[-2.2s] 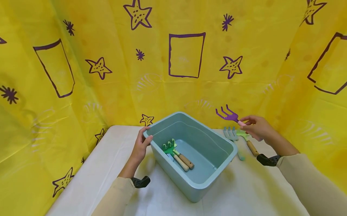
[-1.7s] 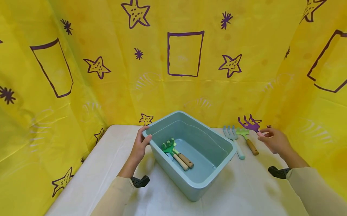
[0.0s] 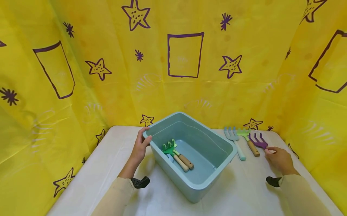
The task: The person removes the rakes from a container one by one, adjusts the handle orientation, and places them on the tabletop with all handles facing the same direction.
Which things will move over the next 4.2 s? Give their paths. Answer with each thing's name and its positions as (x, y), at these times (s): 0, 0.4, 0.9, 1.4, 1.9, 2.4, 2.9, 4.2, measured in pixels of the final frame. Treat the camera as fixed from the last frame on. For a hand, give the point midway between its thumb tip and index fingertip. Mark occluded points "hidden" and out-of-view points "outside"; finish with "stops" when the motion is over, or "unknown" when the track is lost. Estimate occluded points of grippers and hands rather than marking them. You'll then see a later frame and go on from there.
right hand: (267, 152) (266, 152) (269, 142) (250, 119) (226, 106) (200, 107) (185, 116) (173, 148)

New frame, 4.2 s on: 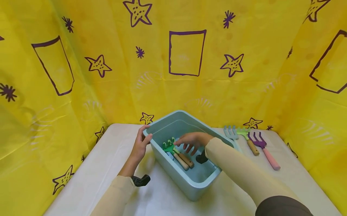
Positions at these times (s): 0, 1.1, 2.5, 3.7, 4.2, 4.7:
light green rake with brown wooden handle: (180, 155) (182, 155) (184, 138) (212, 114) (238, 119) (263, 128)
right hand: (174, 146) (177, 157) (180, 142) (208, 115) (235, 119) (260, 128)

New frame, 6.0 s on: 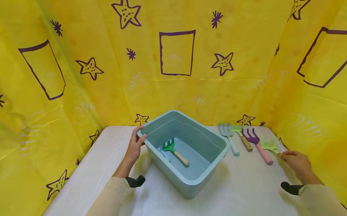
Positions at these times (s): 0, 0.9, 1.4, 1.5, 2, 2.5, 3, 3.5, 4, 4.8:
light green rake with brown wooden handle: (280, 155) (278, 155) (272, 154) stops
right hand: (282, 156) (280, 156) (270, 132) (265, 127) (242, 110) (221, 106) (198, 111) (179, 121) (170, 128) (166, 149)

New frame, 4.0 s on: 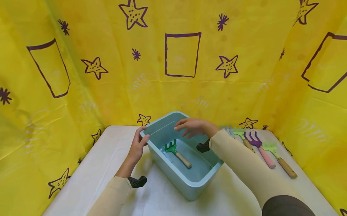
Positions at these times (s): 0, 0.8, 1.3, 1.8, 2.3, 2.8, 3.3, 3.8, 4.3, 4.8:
dark green rake with pale wooden handle: (178, 154) (178, 154) (178, 155) (182, 143) (181, 147) (180, 141) (184, 129) (203, 117) (226, 117) (241, 132)
right hand: (173, 129) (169, 150) (170, 158) (176, 146) (179, 150) (179, 143) (184, 132) (202, 119) (226, 120) (240, 135)

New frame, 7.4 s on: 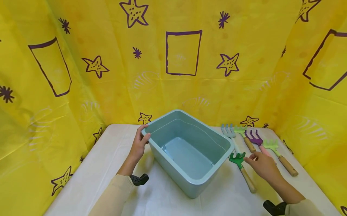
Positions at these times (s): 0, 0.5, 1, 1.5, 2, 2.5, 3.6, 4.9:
light blue plastic rake: hidden hidden hidden hidden hidden (167, 150) (178, 158) (184, 146)
right hand: (247, 162) (236, 134) (203, 121) (176, 124) (165, 135) (162, 148) (167, 157) (181, 147)

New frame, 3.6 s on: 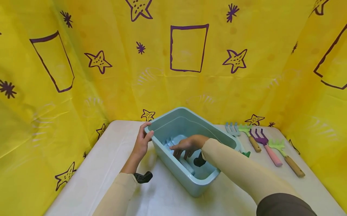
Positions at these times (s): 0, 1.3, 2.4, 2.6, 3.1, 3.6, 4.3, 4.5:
light blue plastic rake: (181, 157) (188, 145) (195, 126) (202, 122) (222, 122) (247, 132) (277, 153) (282, 159)
right hand: (170, 155) (184, 146) (194, 128) (201, 124) (221, 124) (246, 134) (276, 156) (282, 160)

